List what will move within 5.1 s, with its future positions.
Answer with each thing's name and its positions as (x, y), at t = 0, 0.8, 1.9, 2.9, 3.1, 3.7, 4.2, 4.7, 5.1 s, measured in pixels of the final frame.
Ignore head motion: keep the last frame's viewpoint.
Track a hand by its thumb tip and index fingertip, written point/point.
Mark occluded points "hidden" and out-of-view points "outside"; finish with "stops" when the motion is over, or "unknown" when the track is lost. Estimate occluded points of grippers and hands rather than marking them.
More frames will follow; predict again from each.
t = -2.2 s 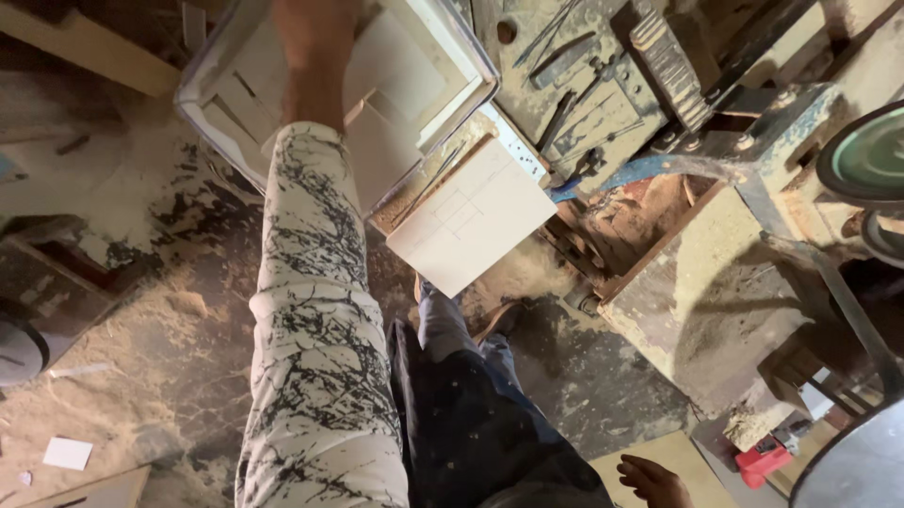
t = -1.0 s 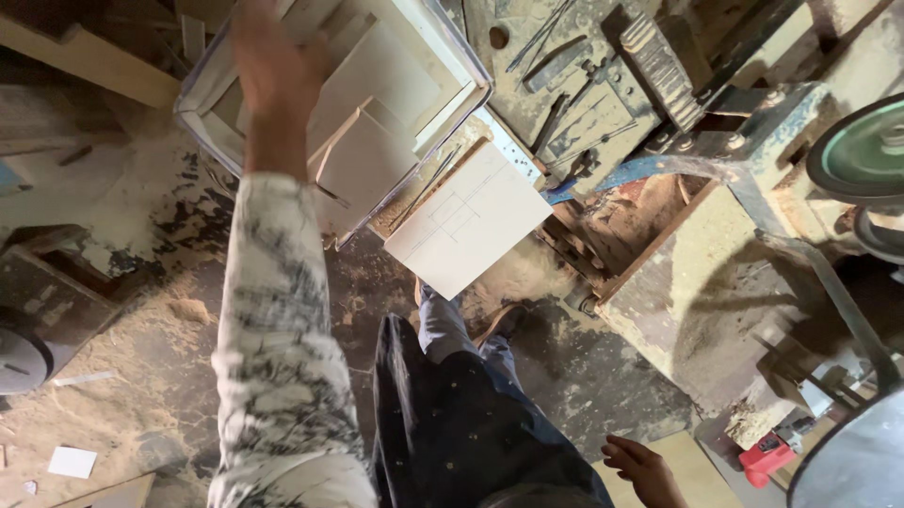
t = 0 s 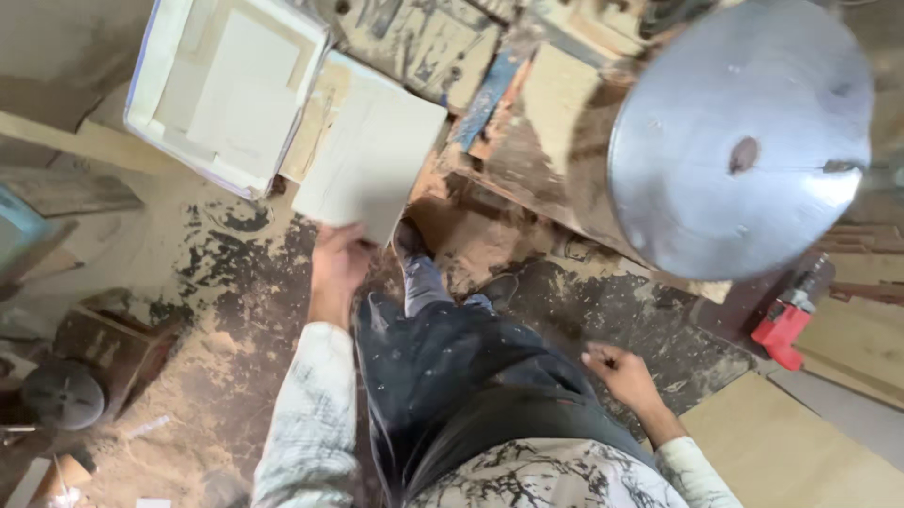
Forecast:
white rectangular board with pen markings: (369, 158) (635, 270) (659, 253) (663, 251) stops
left hand: (360, 234)/(352, 202) (595, 367)/(596, 341) (654, 206)/(678, 157) stops
right hand: (587, 359)/(591, 347) (673, 258)/(708, 223) (703, 221)/(718, 189) (705, 215)/(718, 184) (706, 215)/(718, 183) stops

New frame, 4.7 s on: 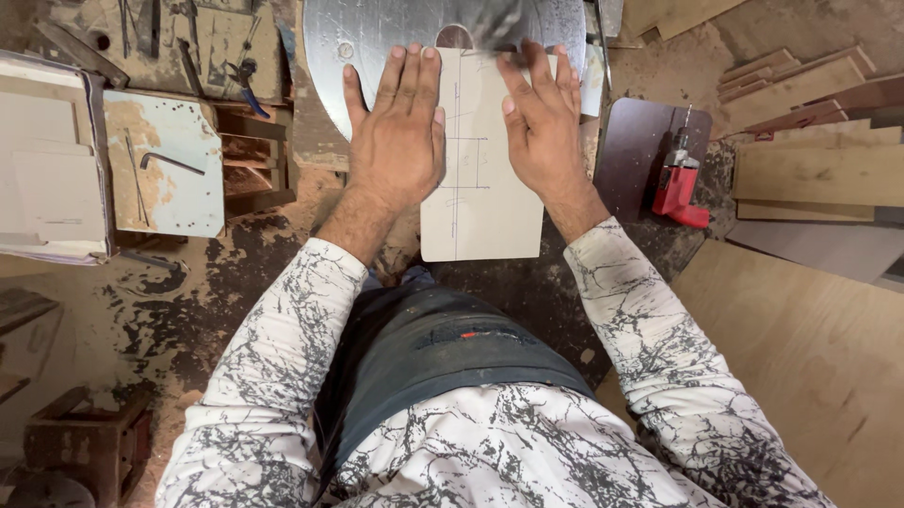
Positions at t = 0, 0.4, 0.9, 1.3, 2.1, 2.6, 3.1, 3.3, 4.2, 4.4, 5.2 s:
white rectangular board with pen markings: (484, 155) (483, 155) (477, 159) (477, 158) (477, 153) (480, 151) (479, 149) (480, 149) (479, 141) stops
left hand: (435, 114)/(425, 53) (434, 113)/(424, 52) (429, 115)/(422, 51) (430, 112)/(423, 51) (429, 110)/(422, 46) (430, 108)/(422, 43) (427, 107)/(421, 43) (429, 105)/(421, 42) (431, 96)/(419, 32) (430, 96)/(418, 32) (430, 90)/(421, 23)
right hand: (508, 100)/(500, 58) (507, 99)/(498, 59) (505, 104)/(496, 69) (505, 102)/(497, 66) (506, 98)/(499, 66) (505, 95)/(500, 73) (505, 92)/(499, 64) (508, 93)/(498, 68) (513, 82)/(503, 48) (520, 86)/(510, 91) (529, 88)/(502, 35)

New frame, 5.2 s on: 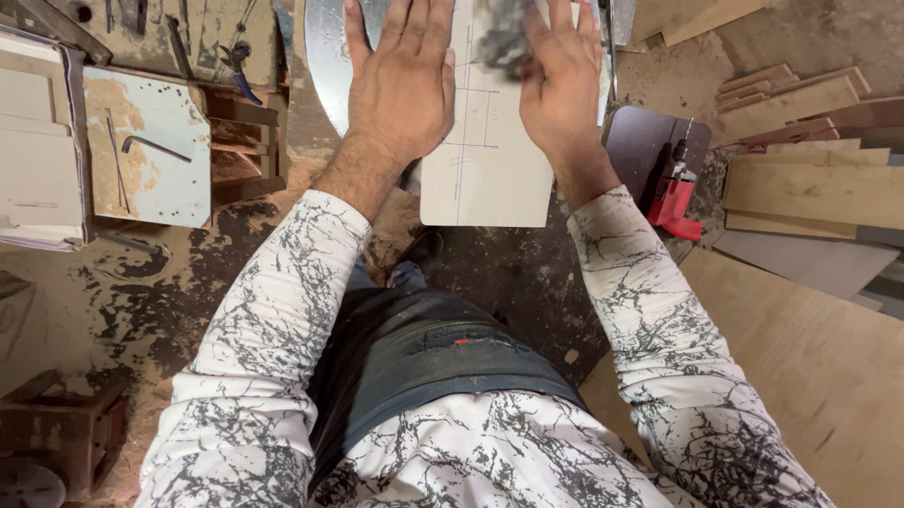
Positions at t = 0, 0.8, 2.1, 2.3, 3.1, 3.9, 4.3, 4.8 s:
white rectangular board with pen markings: (492, 110) (490, 107) (492, 91) (495, 93) (495, 95) (496, 87) stops
left hand: (445, 57)/outside (443, 47)/outside (445, 36)/outside unknown
right hand: (544, 65)/(522, 6) (545, 58)/outside (523, 68)/(522, 41) (527, 62)/(523, 21) (533, 68)/(530, 51) (538, 68)/(526, 19) (541, 63)/(541, 1) (544, 65)/(552, 2)

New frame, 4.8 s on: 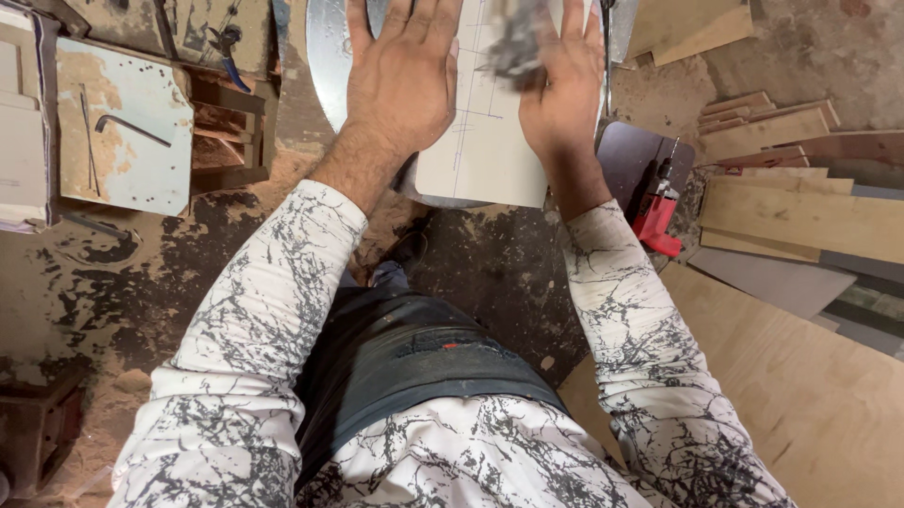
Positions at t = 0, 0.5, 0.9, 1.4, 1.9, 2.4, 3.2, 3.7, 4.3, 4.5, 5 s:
white rectangular board with pen markings: (493, 86) (496, 82) (498, 81) (500, 74) (499, 70) (499, 60) (499, 54) (502, 50) (495, 71) (489, 91) (489, 109)
left hand: (450, 47)/outside (452, 43)/outside (452, 41)/outside (450, 39)/outside (453, 32)/(451, 8) (455, 28)/(451, 8) (457, 21)/(447, 18) (453, 21)/(441, 33) (447, 39)/(447, 13) (443, 64)/outside (441, 99)/(438, 26)
right hand: (545, 69)/(557, 8) (536, 57)/(541, 11) (533, 59)/(549, 0) (545, 48)/outside (523, 47)/(527, 25) (534, 48)/(532, 17) (527, 39)/(541, 25) unknown

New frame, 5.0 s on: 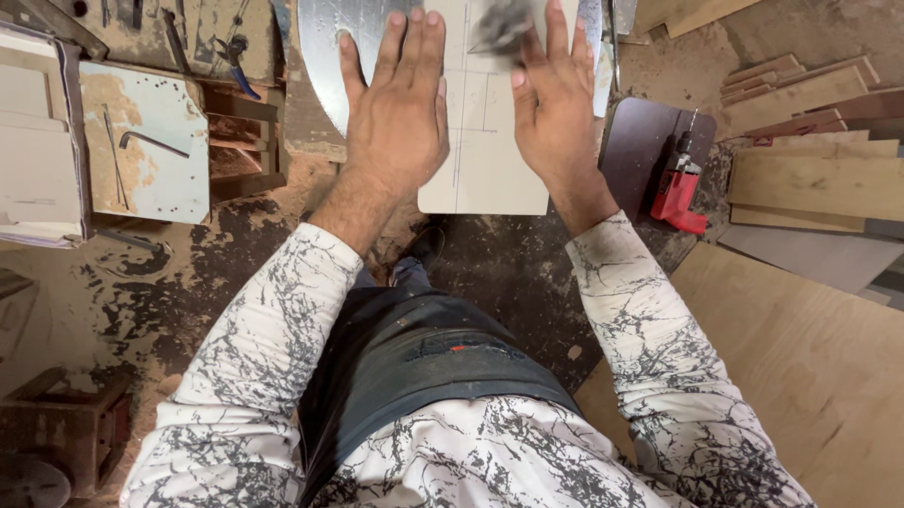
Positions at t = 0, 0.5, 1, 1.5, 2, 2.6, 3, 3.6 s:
white rectangular board with pen markings: (486, 97) (495, 94) (497, 101) (498, 81) (497, 59) (496, 65) (492, 74) (490, 78)
left hand: (436, 90)/(427, 17) (442, 28)/outside (445, 37)/outside (452, 10)/(445, 6) (446, 4)/outside (444, 31)/outside (447, 30)/outside (451, 25)/(462, 2)
right hand: (519, 71)/(521, 27) (526, 70)/(526, 23) (527, 80)/(526, 30) (535, 32)/outside (543, 6)/(532, 9) unknown

